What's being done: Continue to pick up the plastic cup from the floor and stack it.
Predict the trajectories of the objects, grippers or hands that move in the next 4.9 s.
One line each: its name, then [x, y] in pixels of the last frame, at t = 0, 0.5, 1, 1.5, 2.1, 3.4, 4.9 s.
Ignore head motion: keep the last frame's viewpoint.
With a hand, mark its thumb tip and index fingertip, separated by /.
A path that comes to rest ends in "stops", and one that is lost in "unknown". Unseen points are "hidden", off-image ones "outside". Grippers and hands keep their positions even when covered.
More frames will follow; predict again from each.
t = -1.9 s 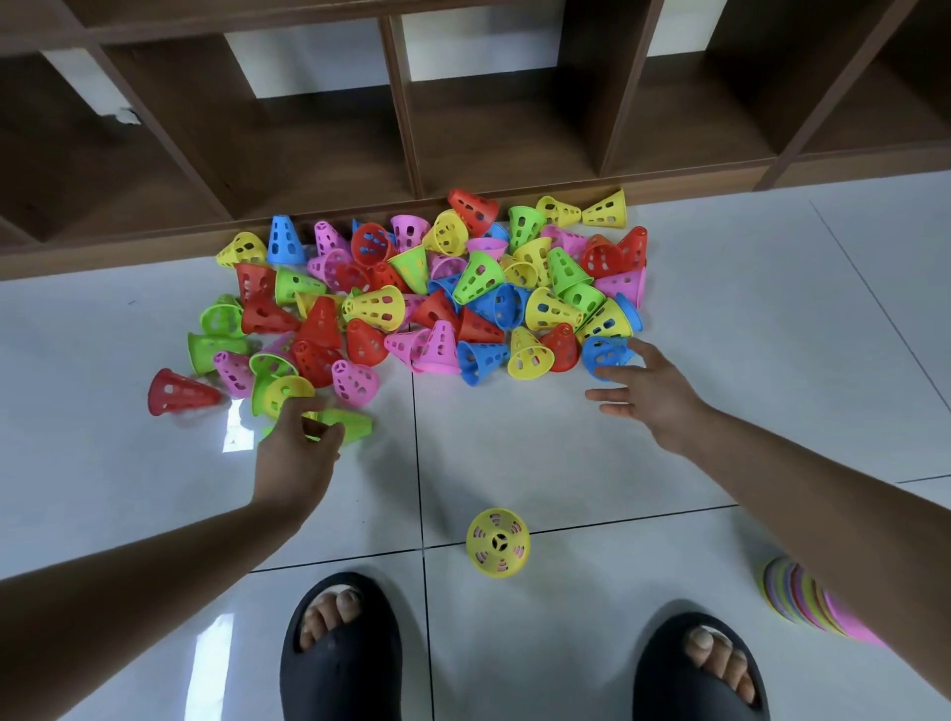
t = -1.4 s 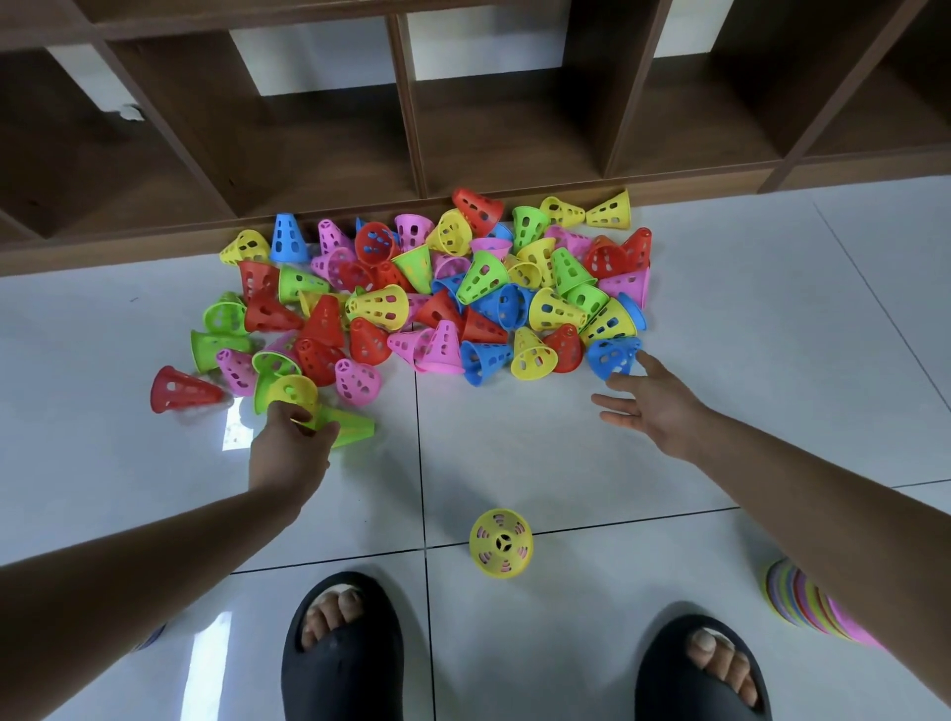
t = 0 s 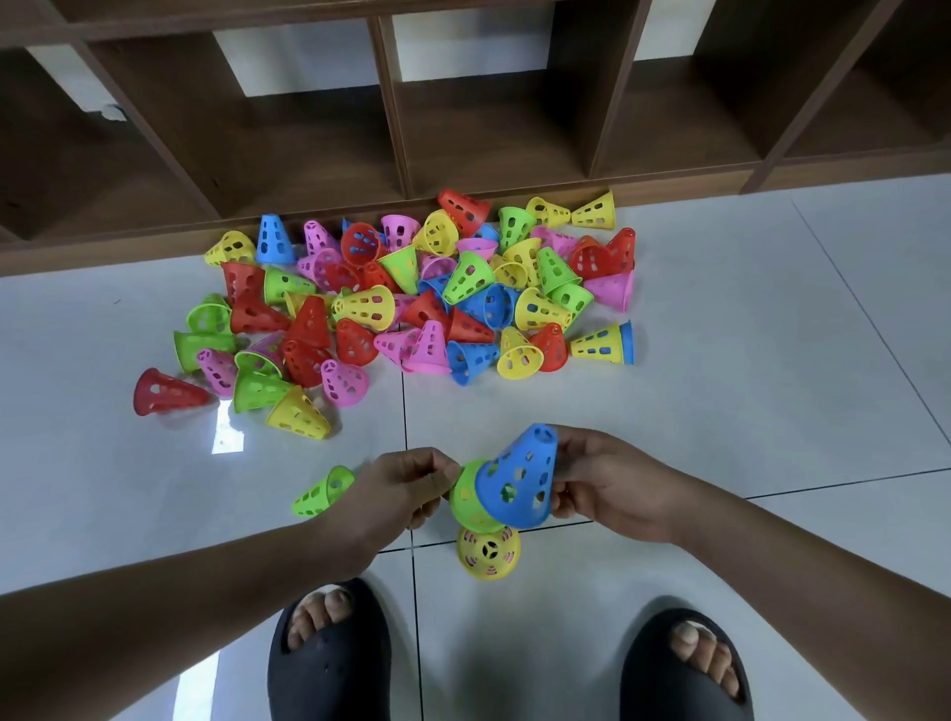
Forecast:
green plastic cup: [473, 498] [464, 533] hidden hidden hidden hidden hidden
green plastic cup: [324, 492] [324, 492] [324, 492] [329, 472] [411, 463] hidden hidden
blue plastic cup: [520, 476] [506, 522] [488, 542] [488, 542] [488, 542] hidden hidden
blue plastic cup: [627, 343] [627, 343] [627, 343] [586, 406] [543, 416] [492, 543] [486, 478]
left hand: [451, 470]/[454, 490] [463, 494]/[464, 514] [410, 496]/[413, 492] [319, 493]/[341, 468] [400, 438]/[399, 454] [467, 502]/[469, 514] [302, 426]/[290, 427]
right hand: [539, 477]/[511, 460] [531, 486]/[517, 487] [571, 444]/[560, 436] [602, 423]/[586, 398] [584, 421]/[578, 412] [532, 509]/[513, 504] [559, 421]/[559, 391]

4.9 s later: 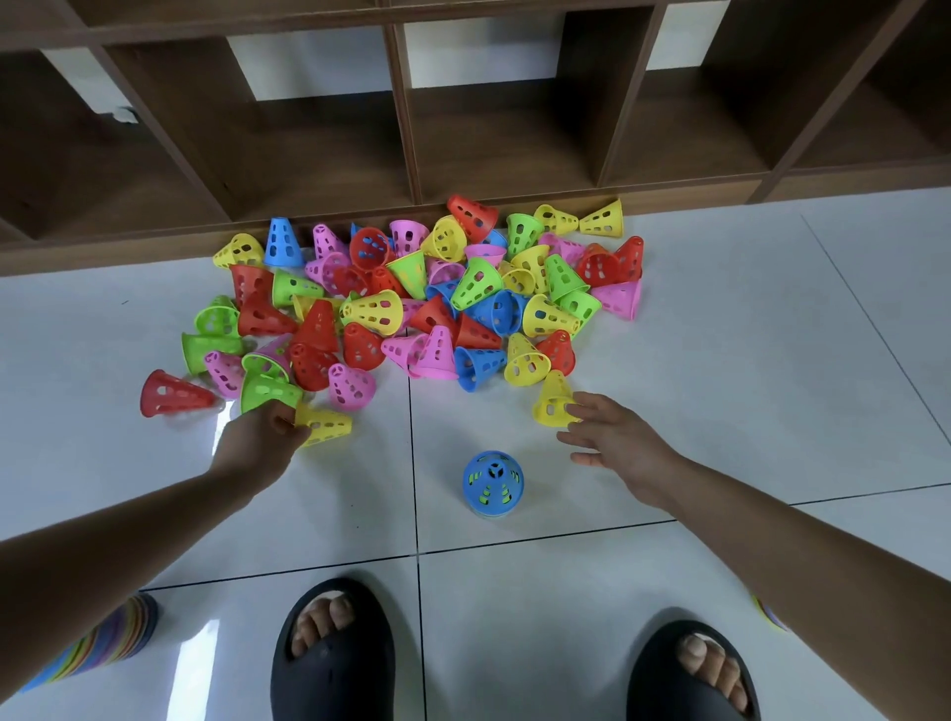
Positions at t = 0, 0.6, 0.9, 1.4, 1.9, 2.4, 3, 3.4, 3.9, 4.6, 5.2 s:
yellow plastic cup: [556, 401] [537, 392] [526, 410] [495, 481] [498, 484] [498, 484] [498, 484] [498, 484] hidden hidden hidden
yellow plastic cup: [322, 425] [447, 430] [473, 445] hidden hidden hidden hidden hidden hidden hidden hidden
pink plastic cup: [435, 355] [435, 355] [435, 355] [435, 355] [435, 355] [435, 350] [484, 378] [509, 449] [493, 503] hidden hidden
yellow plastic cup: [525, 361] [525, 361] [525, 361] [525, 361] [525, 361] [525, 361] [549, 345] [578, 365] [521, 464] [508, 477] [508, 477]
red plastic cup: [559, 352] [559, 352] [559, 352] [559, 352] [559, 352] [559, 352] [559, 352] [559, 352] [559, 352] [559, 352] [568, 376]
left hand: [308, 429]/[296, 431] [408, 415]/[422, 433] [436, 427]/[457, 447] [459, 451]/[469, 460] [442, 394]/[445, 381] [439, 383]/[441, 366] [449, 380]/[450, 356] [478, 417]/[498, 420] [470, 460]/[476, 461] [480, 387]/[485, 355] [472, 393]/[475, 380]
right hand: [567, 429]/[567, 398] [572, 411]/[573, 404] [549, 429]/[533, 413] [530, 461]/[520, 452] [546, 414]/[539, 391] [528, 390]/[531, 353] [577, 373]/[575, 365] [588, 396]/[579, 383] [550, 460]/[534, 451] [572, 392]/[560, 364] [585, 388]/[569, 359]

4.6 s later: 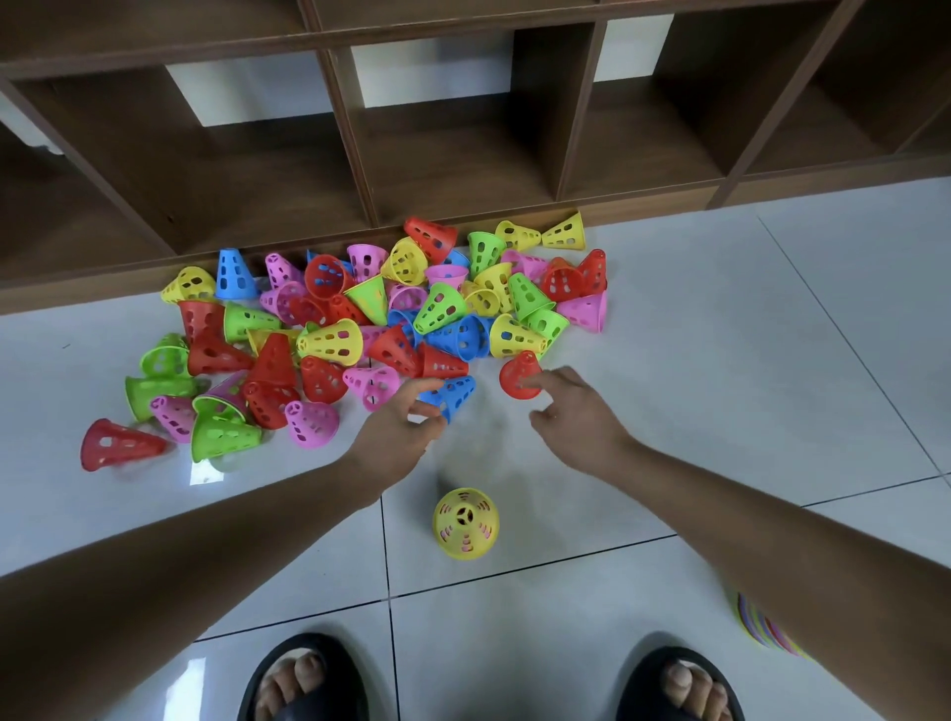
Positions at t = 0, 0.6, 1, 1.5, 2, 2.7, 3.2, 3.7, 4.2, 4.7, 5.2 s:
blue plastic cup: [449, 397] [452, 411] [466, 435] [466, 505] hidden hidden hidden hidden hidden hidden hidden
red plastic cup: [520, 376] [534, 400] [540, 438] [524, 447] [459, 526] [477, 524] [477, 524] [477, 524] [477, 524] hidden hidden
yellow plastic cup: [514, 337] [514, 337] [514, 337] [514, 337] [514, 337] [526, 383] [527, 393] [510, 432] [461, 508] hidden hidden
green plastic cup: [547, 327] [547, 327] [547, 327] [547, 327] [547, 327] [547, 327] [624, 393] [621, 421] [563, 502] [479, 524] [503, 513]
left hand: [443, 418]/[447, 384] [436, 425]/[439, 410] [428, 409]/[444, 389] [440, 462]/[459, 467] [439, 491]/[447, 489] [509, 416]/[516, 396] [507, 404]/[516, 390] [470, 409]/[485, 380] [456, 460]/[479, 473] [439, 488]/[446, 491] [464, 477]/[469, 503]
right hand: [540, 416]/[526, 387] [553, 410]/[536, 381] [557, 425]/[551, 413] [563, 412]/[558, 394] [481, 515]/[489, 481] [582, 422]/[574, 386] [604, 421]/[597, 400] [620, 429]/[616, 425] [546, 502]/[533, 486] [509, 523]/[507, 513] [518, 544]/[527, 496]

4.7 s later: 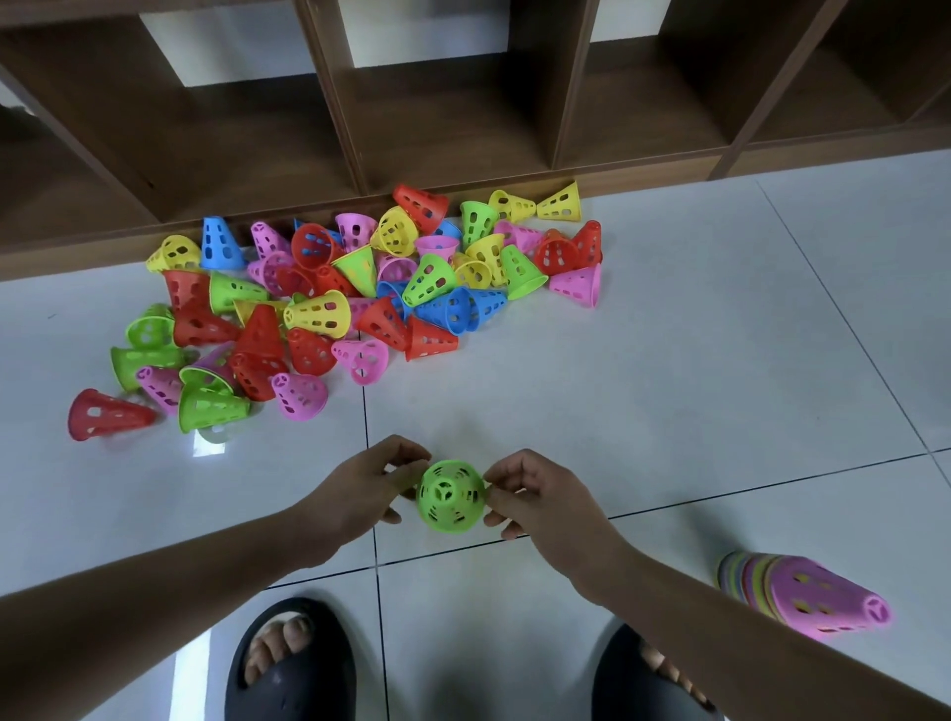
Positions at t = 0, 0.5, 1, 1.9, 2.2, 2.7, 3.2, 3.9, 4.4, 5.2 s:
green plastic cup: [450, 495] [479, 484] [617, 463] [727, 433] [727, 433] hidden hidden hidden hidden hidden
red plastic cup: [107, 415] [107, 415] [107, 415] [107, 415] [107, 415] [107, 415] [107, 415] [107, 415] [112, 408] [288, 438]
left hand: [423, 460]/[431, 463] [449, 450]/[456, 475] [576, 434]/[568, 455] [526, 441]/[528, 445] [383, 436]/[389, 434] [91, 459]/[109, 454] outside [51, 415]/[44, 399] [87, 390]/[82, 400] [255, 435]/[259, 437]
right hand: [492, 495]/[490, 485] [501, 515]/[512, 469] [591, 504]/[611, 465] [617, 507]/[616, 484] [517, 479]/[513, 464] [408, 474]/[407, 449] [304, 370]/[309, 364] [256, 339]/[254, 336] [275, 385]/[267, 367] [305, 377]/[319, 374]

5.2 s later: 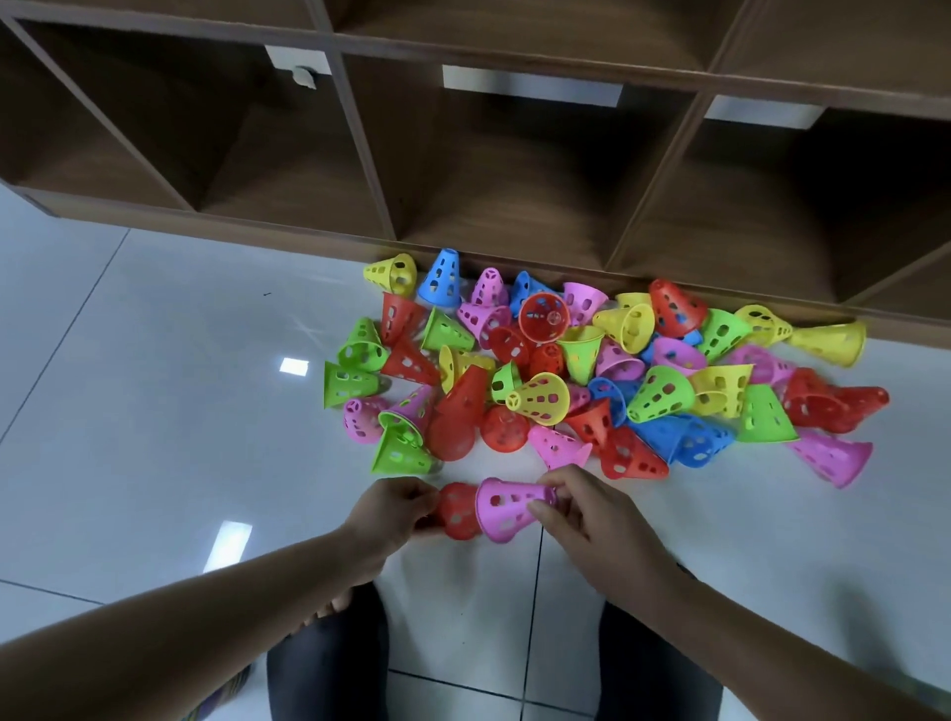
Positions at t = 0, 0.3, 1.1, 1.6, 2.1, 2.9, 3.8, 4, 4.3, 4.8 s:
pink plastic cup: [511, 508] [486, 516] [470, 520] [470, 520] hidden hidden hidden hidden hidden hidden
green plastic cup: [401, 456] [401, 456] [378, 471] [437, 474] [464, 517] hidden hidden hidden hidden hidden
pink plastic cup: [559, 449] [559, 449] [563, 452] [544, 480] [507, 521] [472, 525] [472, 525] [472, 525] [472, 525] hidden
nested pink and green plastic cups: [409, 415] [409, 415] [409, 415] [409, 415] [409, 415] [409, 415] [419, 417] [427, 424] [469, 501] [460, 518]
yellow plastic cup: [539, 398] [539, 398] [539, 398] [539, 398] [539, 398] [539, 398] [533, 408] [543, 412] [547, 442] [497, 532]
left hand: [434, 504]/[439, 510] [451, 511]/[445, 512] [373, 452]/[362, 461] [414, 454]/[413, 475] [451, 494]/[450, 522] [422, 456]/[424, 451] [400, 425]/[391, 427] [395, 423]/[391, 411] [438, 469]/[452, 467] [454, 493]/[460, 494]
right hand: [536, 503]/[547, 500] [509, 525]/[512, 505] [566, 485]/[563, 463] [571, 478]/[579, 454] [540, 502]/[526, 497] [554, 462]/[544, 449] [562, 416]/[563, 407] [576, 415]/[580, 408] [579, 457]/[567, 442] [537, 522]/[524, 512]

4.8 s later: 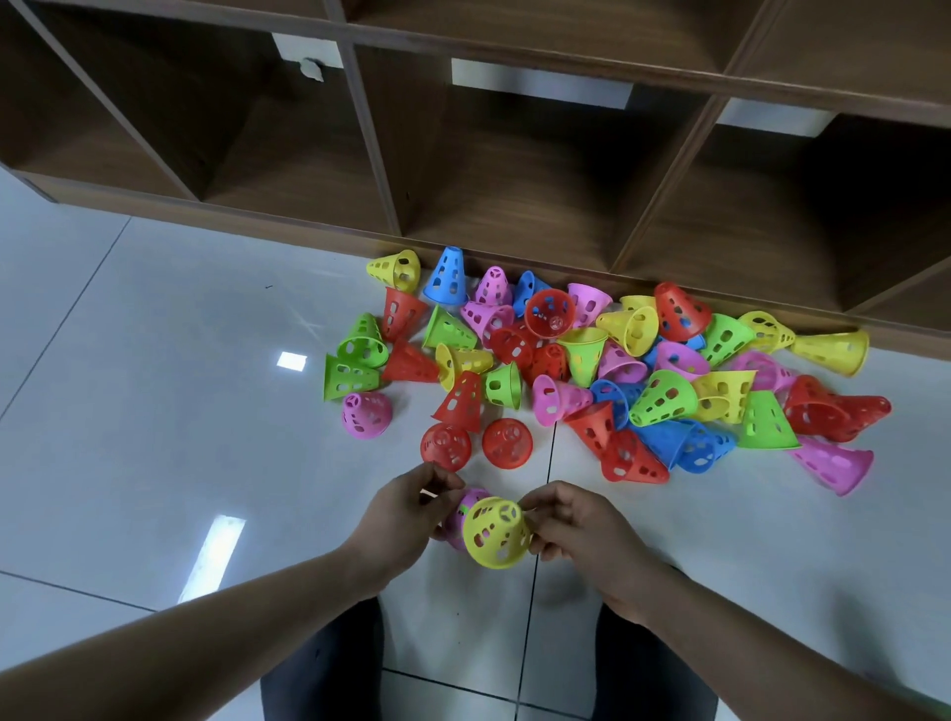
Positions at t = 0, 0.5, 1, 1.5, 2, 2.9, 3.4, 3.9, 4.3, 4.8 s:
yellow plastic cup: [496, 532] [475, 519] [475, 519] [475, 519] hidden hidden hidden hidden hidden hidden
pink plastic cup: [366, 413] [366, 413] [372, 419] [395, 436] [481, 516] hidden hidden hidden hidden hidden
red plastic cup: [632, 461] [632, 461] [622, 458] [619, 471] [564, 459] [477, 524] [477, 524] [477, 524] [477, 524] hidden
green plastic cup: [349, 378] [349, 378] [349, 378] [349, 378] [349, 378] [349, 378] [350, 380] [410, 426] [465, 499] [453, 523]
red plastic cup: [591, 427] [591, 427] [591, 427] [591, 427] [591, 427] [591, 427] [613, 483] [616, 456] [570, 460] [491, 524]
left hand: [454, 492]/[460, 493] [395, 458]/[397, 450] [368, 421]/[361, 400] [383, 434]/[377, 420] [473, 514]/[474, 486] [343, 417]/[337, 407] [340, 408]/[341, 395] [385, 425]/[383, 413] [436, 468]/[449, 471] [437, 502]/[451, 496]
right hand: [537, 523]/[524, 513] [559, 513]/[549, 505] [641, 485]/[629, 455] [628, 460]/[633, 463] [598, 458]/[601, 481] [555, 503]/[548, 505] [609, 491]/[603, 473] [618, 469]/[629, 477] [595, 462]/[601, 443] [526, 510]/[516, 503]

